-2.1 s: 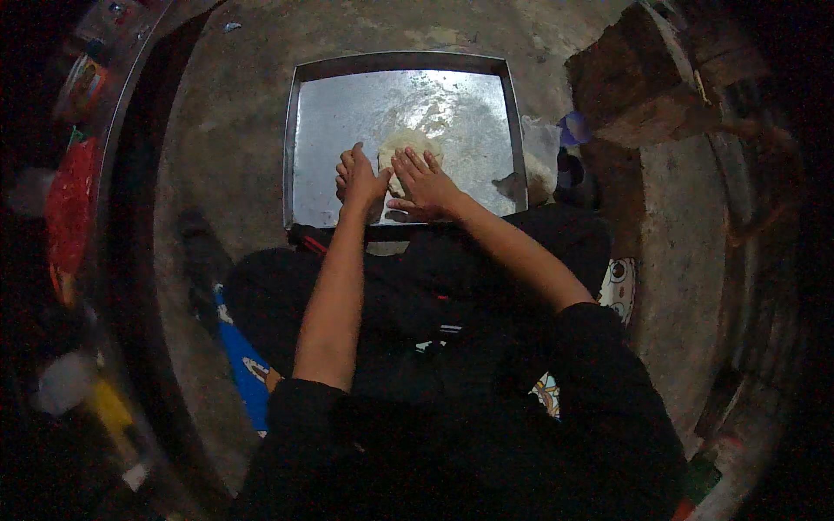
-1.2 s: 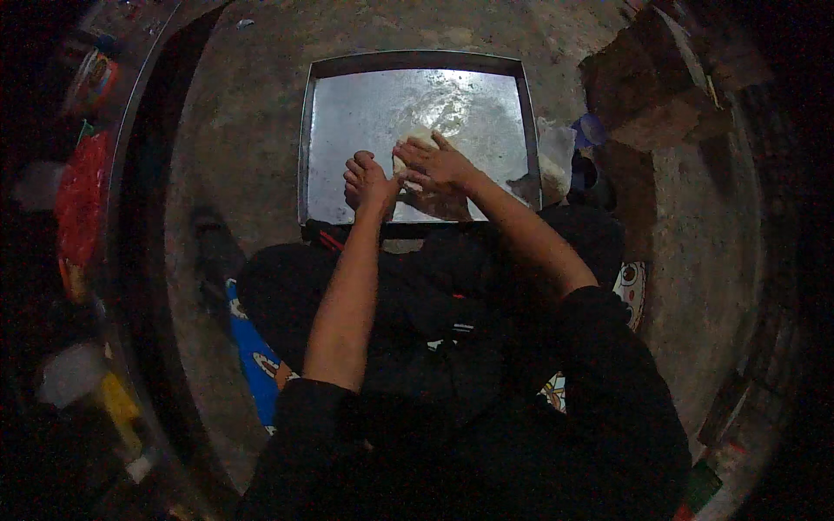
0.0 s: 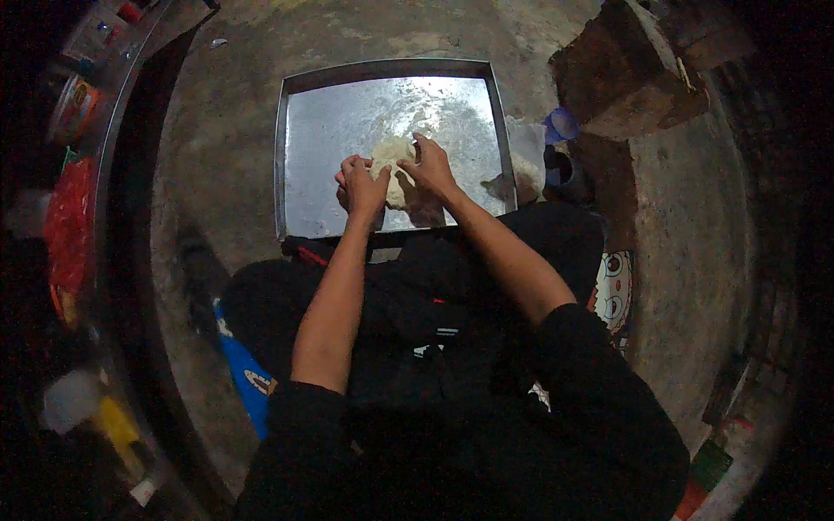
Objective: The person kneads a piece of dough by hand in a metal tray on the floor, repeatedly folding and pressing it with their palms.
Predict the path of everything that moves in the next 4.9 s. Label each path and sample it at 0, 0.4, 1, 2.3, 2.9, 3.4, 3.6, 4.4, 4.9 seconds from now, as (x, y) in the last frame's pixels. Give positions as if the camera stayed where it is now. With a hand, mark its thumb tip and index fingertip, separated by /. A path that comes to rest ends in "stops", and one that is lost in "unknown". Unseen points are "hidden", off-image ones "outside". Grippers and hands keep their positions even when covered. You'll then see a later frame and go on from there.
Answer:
pale lump of dough: (396, 168) (397, 172) (396, 173) (403, 170) (404, 177) (376, 158) (409, 157) (394, 165) (401, 167)
left hand: (387, 169)/(370, 163) (388, 161)/(376, 152) (360, 129)/(370, 129) (377, 131)/(396, 138) (376, 134)/(401, 144) (343, 134)/(362, 144) (385, 133)/(392, 150) (367, 126)/(370, 144) (358, 130)/(378, 156)
right hand: (398, 164)/(413, 134) (406, 156)/(419, 141) (416, 123)/(402, 159) (428, 117)/(423, 151) (412, 129)/(421, 104) (405, 141)/(383, 139) (433, 124)/(399, 154) (416, 97)/(409, 136) (423, 68)/(421, 72)

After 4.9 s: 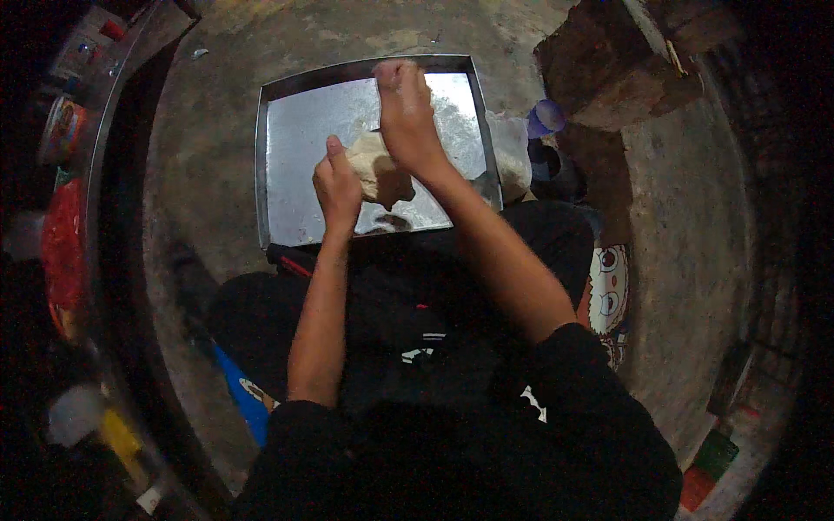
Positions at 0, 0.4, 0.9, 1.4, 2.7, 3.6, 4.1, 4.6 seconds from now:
pale lump of dough: (378, 171) (327, 156) (327, 159) (344, 156) (384, 175) (390, 160) stops
left hand: (331, 137)/(355, 161) (288, 145)/(316, 134) (293, 145)/(318, 130) (302, 146)/(338, 134) (347, 142)/(385, 134) (359, 131)/(372, 118) unknown
right hand: (387, 69)/(388, 73) (531, 88)/(555, 104) (510, 115)/(538, 116) (563, 71)/(569, 86) (400, 120)/(397, 110) (402, 129)/(387, 132) (412, 125)/(396, 135) (406, 125)/(389, 137)

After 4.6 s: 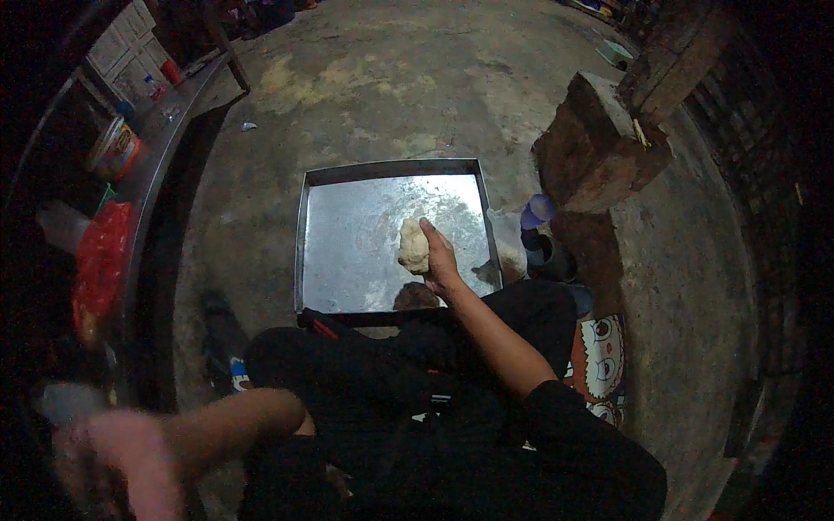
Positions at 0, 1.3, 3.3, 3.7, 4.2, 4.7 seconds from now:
pale lump of dough: (413, 246) (390, 270) (386, 263) (398, 251) (402, 268) (405, 273)
left hand: (73, 399)/(69, 454) (362, 244)/(385, 252) (369, 234)/(387, 242) (375, 239)/(404, 234) (372, 234)/(406, 228) (393, 238)/(410, 244)
right hand: (425, 219)/(411, 229) (402, 236)/(404, 238) (394, 242)/(400, 220) (404, 219)/(397, 233) (409, 229)/(408, 243) (411, 230)/(415, 221)

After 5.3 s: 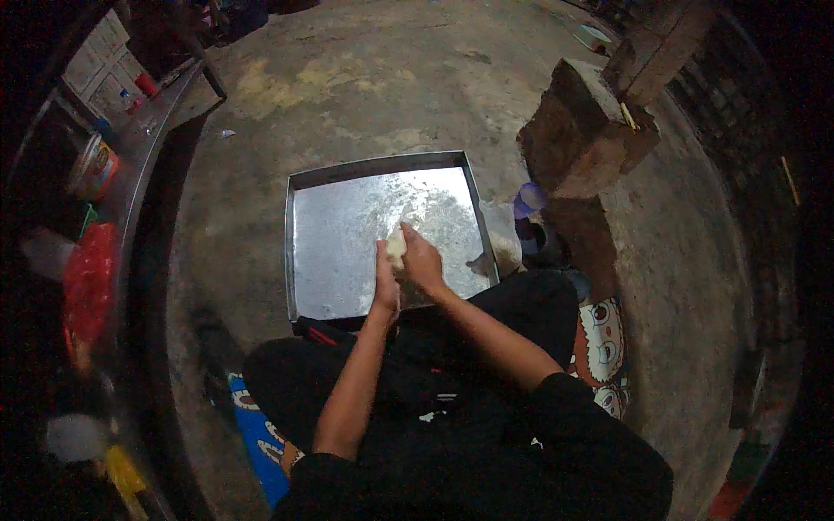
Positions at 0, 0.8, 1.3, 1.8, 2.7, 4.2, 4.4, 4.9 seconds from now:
pale lump of dough: (396, 250) (405, 261) (396, 264) (389, 264) (412, 262) (425, 244) (420, 253) (409, 263)
left hand: (378, 241)/(397, 236) (389, 237)/(403, 236) (385, 239)/(394, 246) (370, 234)/(389, 251) (371, 237)/(396, 233) (388, 233)/(401, 246) (369, 231)/(387, 235) (367, 240)/(406, 239)
right hand: (405, 230)/(404, 233) (416, 234)/(412, 238) (403, 238)/(404, 226) (399, 242)/(399, 240) (422, 218)/(413, 238) (451, 201)/(417, 225) (441, 202)/(416, 233) (421, 208)/(415, 240)

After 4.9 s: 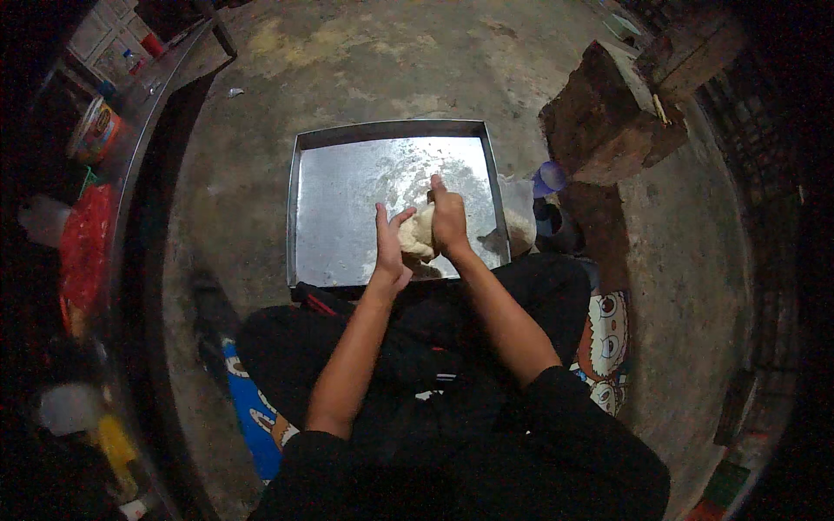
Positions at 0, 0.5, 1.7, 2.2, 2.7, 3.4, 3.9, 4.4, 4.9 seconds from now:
pale lump of dough: (418, 233) (420, 232) (396, 230) (407, 234) (433, 223) (395, 231) (405, 228) (404, 232) (393, 247)
left hand: (376, 206)/(417, 209) (392, 203)/(413, 193) (344, 191)/(370, 193) (376, 199)/(387, 199) (403, 208)/(437, 214) (362, 204)/(381, 216) (366, 201)/(382, 209) (378, 198)/(417, 200) (390, 212)/(390, 225)
right hand: (436, 177)/(427, 210) (440, 187)/(424, 214) (456, 193)/(423, 190) (425, 206)/(409, 208) (437, 188)/(444, 205) (405, 225)/(417, 222) (441, 194)/(416, 180) (423, 205)/(423, 160) (394, 225)/(408, 193)

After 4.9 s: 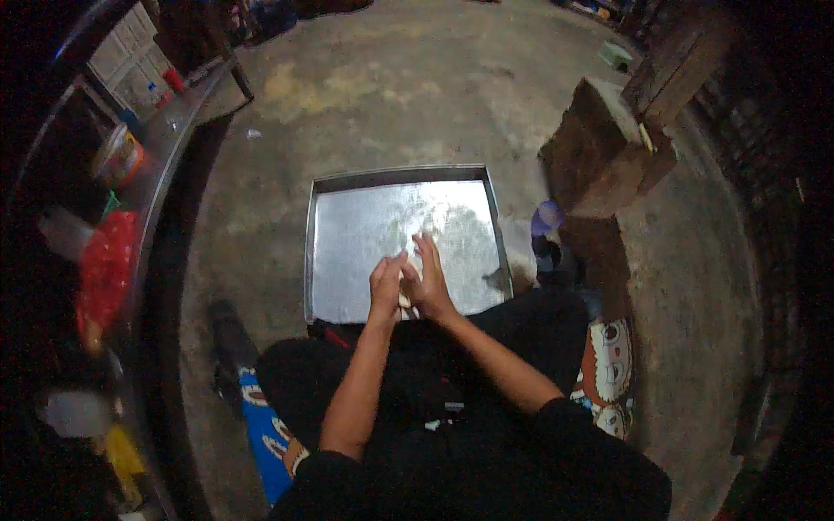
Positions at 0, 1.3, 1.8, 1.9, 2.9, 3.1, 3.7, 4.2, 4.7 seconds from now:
pale lump of dough: (404, 287) (394, 271) (410, 273) (413, 272) (407, 283) (414, 279) (404, 292) (408, 288) (412, 285)
left hand: (401, 255)/(401, 266) (367, 248)/(396, 250) (389, 243)/(399, 243) (397, 246)/(407, 240) (365, 245)/(403, 241) (381, 244)/(413, 239) (370, 252)/(400, 252) (372, 250)/(407, 244) (360, 250)/(401, 236)
right hand: (404, 266)/(417, 237) (398, 269)/(395, 249) (433, 244)/(412, 248) (432, 240)/(402, 248) (405, 247)/(409, 255) (425, 234)/(426, 223) (410, 270)/(399, 229) (395, 265)/(402, 219) (415, 246)/(407, 227)

